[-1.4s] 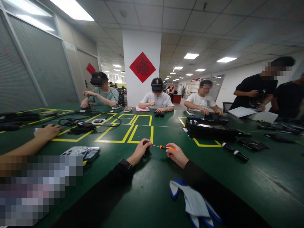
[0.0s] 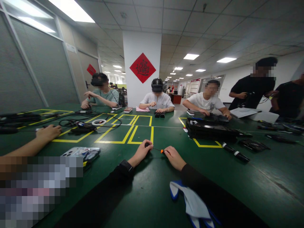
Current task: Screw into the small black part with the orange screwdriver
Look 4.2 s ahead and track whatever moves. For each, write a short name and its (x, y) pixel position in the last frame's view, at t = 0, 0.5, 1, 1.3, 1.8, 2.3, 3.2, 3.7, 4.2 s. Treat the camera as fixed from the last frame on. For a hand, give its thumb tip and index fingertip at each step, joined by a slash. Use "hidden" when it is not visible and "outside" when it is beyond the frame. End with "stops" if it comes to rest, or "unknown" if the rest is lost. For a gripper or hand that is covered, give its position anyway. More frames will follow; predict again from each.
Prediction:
right hand: (166, 152)/(163, 153) (166, 152)/(164, 153) (170, 145)/(167, 147) (166, 153)/(166, 153) (165, 152)/(164, 154) (165, 153)/(165, 152) (166, 147)/(167, 143) unknown

